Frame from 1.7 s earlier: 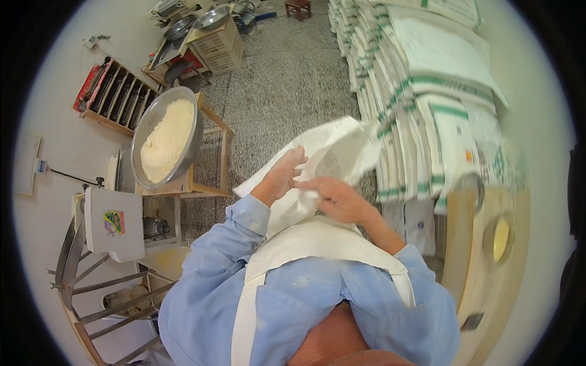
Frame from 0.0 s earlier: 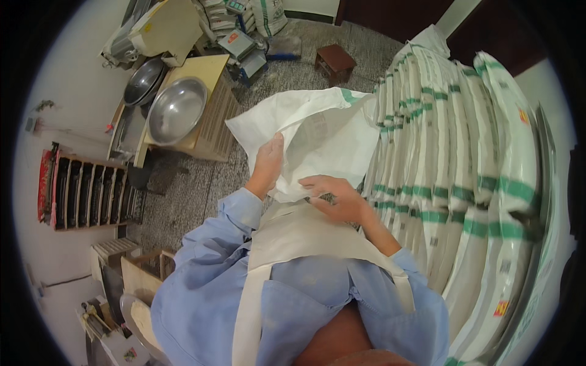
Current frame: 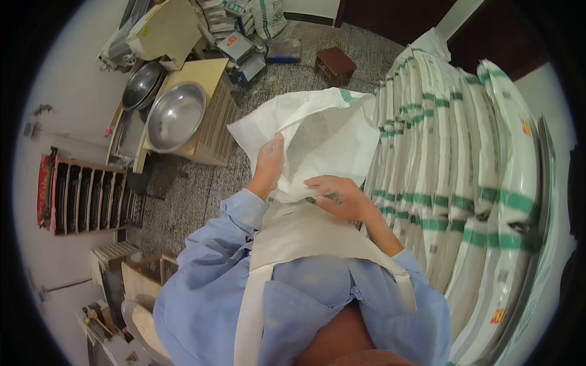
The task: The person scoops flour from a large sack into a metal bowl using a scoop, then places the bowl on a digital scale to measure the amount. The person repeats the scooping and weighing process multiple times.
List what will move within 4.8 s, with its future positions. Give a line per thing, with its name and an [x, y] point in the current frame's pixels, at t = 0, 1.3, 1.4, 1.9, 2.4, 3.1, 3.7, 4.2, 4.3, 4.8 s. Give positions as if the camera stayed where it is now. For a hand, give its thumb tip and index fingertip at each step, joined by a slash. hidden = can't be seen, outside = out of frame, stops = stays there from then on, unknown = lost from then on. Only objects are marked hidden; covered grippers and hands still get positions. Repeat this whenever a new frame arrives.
white woven sack with green stripe: [316, 142] [258, 16] [254, 16] [256, 16] [279, 2] outside [270, 3] outside outside [267, 5]
left hand: [275, 137]/[286, 149] [230, 18]/[237, 23] [228, 20]/[235, 25] [235, 20]/[238, 28] outside/[268, 1] outside [290, 7]/[285, 9] [287, 3]/[280, 6] outside/[279, 0] [278, 7]/[273, 9]
right hand: [322, 202]/[322, 198] [343, 12]/[343, 14] [335, 7]/[336, 9] outside outside outside outside outside outside outside

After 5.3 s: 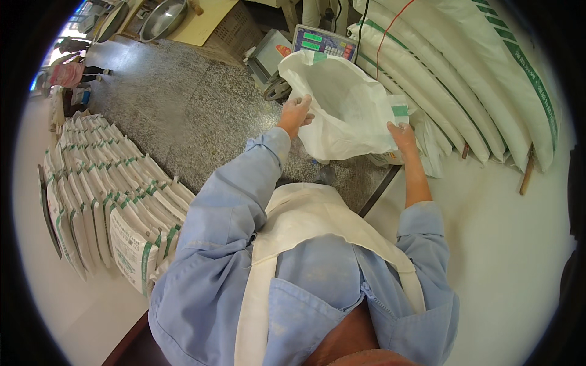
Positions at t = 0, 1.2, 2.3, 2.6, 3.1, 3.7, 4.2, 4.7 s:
white woven sack with green stripe: [343, 105] [300, 108] [322, 117] [322, 117] [338, 106] [332, 106] [310, 115] [288, 113]
left hand: [308, 96]/[309, 102] [343, 119]/[349, 92] [214, 175]/[208, 172] [243, 162]/[239, 158] [321, 117]/[317, 125] [331, 113]/[317, 113] [277, 131]/[276, 128] [278, 120]/[276, 126]
right hand: [388, 123]/[399, 125] [323, 90]/[301, 84] [344, 50]/[358, 12] [421, 128]/[431, 121] [381, 133]/[382, 125] [345, 164]/[340, 157] [409, 129]/[413, 130] [406, 128]/[403, 132]

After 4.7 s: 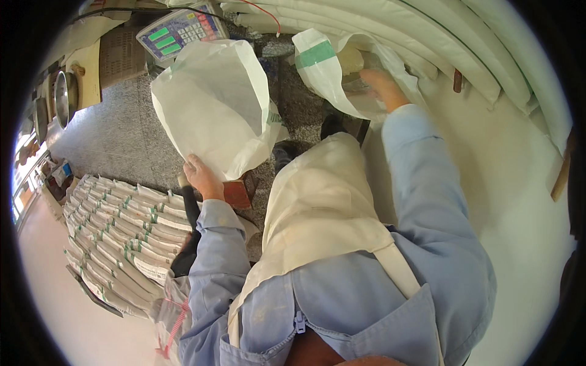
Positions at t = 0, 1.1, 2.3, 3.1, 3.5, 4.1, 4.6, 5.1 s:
white woven sack with green stripe: [216, 108] [235, 115] [230, 114] [231, 117] [233, 115] [236, 110] [242, 106] [245, 108]
large metal scoop: [359, 84] [367, 66] [361, 66] [339, 60] [341, 67] [359, 78] [373, 87] [378, 92]
left hand: [190, 155]/[196, 155] [201, 162]/[210, 160] [200, 160]/[210, 159] [206, 162]/[216, 165] [205, 163]/[215, 164] [207, 160]/[217, 159] [211, 158]/[220, 155] [214, 158]/[221, 154]
right hand: [362, 70]/[362, 73] [372, 77]/[376, 75] [364, 75]/[370, 77] [343, 77]/[345, 81] [348, 89]/[353, 96] [373, 107]/[371, 119] [389, 125]/[384, 134] [398, 130]/[394, 136]

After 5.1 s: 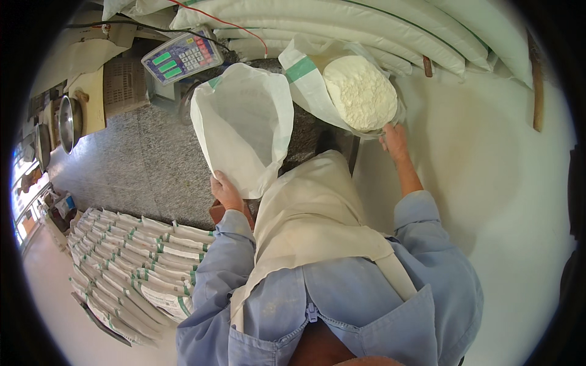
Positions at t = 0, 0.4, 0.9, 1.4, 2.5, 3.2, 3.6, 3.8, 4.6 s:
white woven sack with green stripe: [243, 128] [249, 126] [243, 138] [229, 146] [250, 136] [245, 136] stops
large metal scoop: [362, 95] [369, 92] [322, 98] [255, 132] [364, 63] [350, 75] [330, 76] [329, 79] [331, 81]
left hand: [217, 172]/[224, 169] [221, 170]/[228, 170] [237, 166]/[241, 170] [230, 166]/[238, 169] [217, 183]/[223, 178] [214, 180]/[224, 180] [214, 177]/[223, 176] stops
right hand: [386, 126]/[384, 133] [393, 127]/[391, 133] [369, 114]/[369, 117] [262, 123]/[270, 117] [375, 77]/[376, 74] [357, 83]/[358, 84] [344, 84]/[345, 84] [343, 88]/[345, 90] [344, 104]/[343, 115]

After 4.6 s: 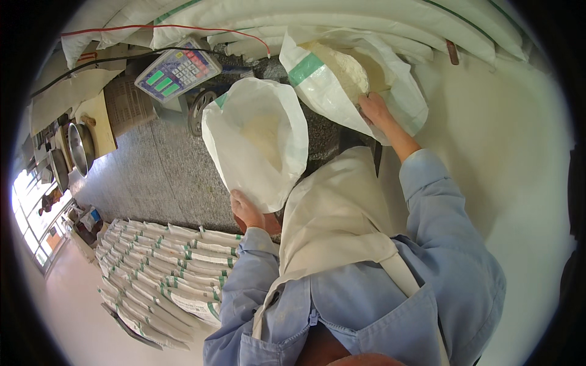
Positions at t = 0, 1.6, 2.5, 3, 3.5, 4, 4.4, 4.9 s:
white woven sack with green stripe: [255, 144] [260, 144] [242, 187] [204, 232] [199, 235] [191, 219] [205, 178] [244, 157]
large metal scoop: [346, 75] [337, 109] [301, 122] [278, 121] [273, 131] [245, 117] [252, 150] [365, 90]
left hand: [234, 191]/[241, 185] [251, 182]/[260, 184] [246, 204]/[254, 200] [189, 227]/[203, 219] [160, 226]/[172, 211] [141, 203]/[150, 188] [188, 196]/[181, 195] [250, 198]/[261, 197]
right hand: [363, 100]/[364, 111] [388, 127]/[389, 132] [303, 92]/[306, 81] [271, 103]/[285, 91] [273, 118]/[293, 112] [265, 113]/[285, 102] [261, 119]/[274, 112] [428, 98]/[436, 103]

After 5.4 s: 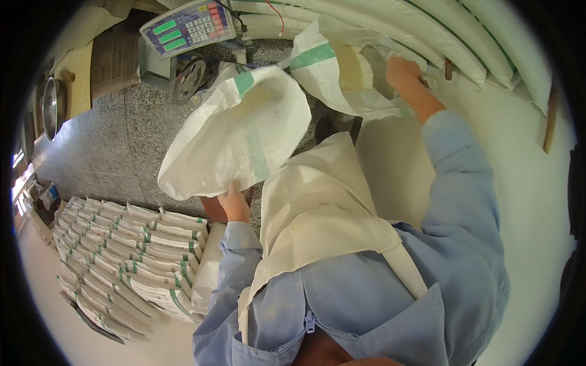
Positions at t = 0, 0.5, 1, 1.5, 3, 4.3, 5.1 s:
white woven sack with green stripe: [236, 133] [210, 123] [215, 120] [216, 124] [234, 125] [250, 125] [241, 125]
large metal scoop: [380, 70] [357, 65] [360, 80] [352, 76] [359, 79] [283, 114] [400, 88]
left hand: [234, 181]/[231, 174] [240, 192]/[236, 185] [240, 191]/[235, 185] [247, 194]/[245, 191] [251, 186]/[265, 190] [285, 172]/[298, 182] [260, 179]/[271, 186]
right hand: [394, 73]/[396, 69] [370, 71]/[372, 71] [382, 76]/[385, 76] [351, 96]/[355, 94] [375, 106]/[371, 110] [321, 107]/[331, 116] [437, 105]/[446, 109]

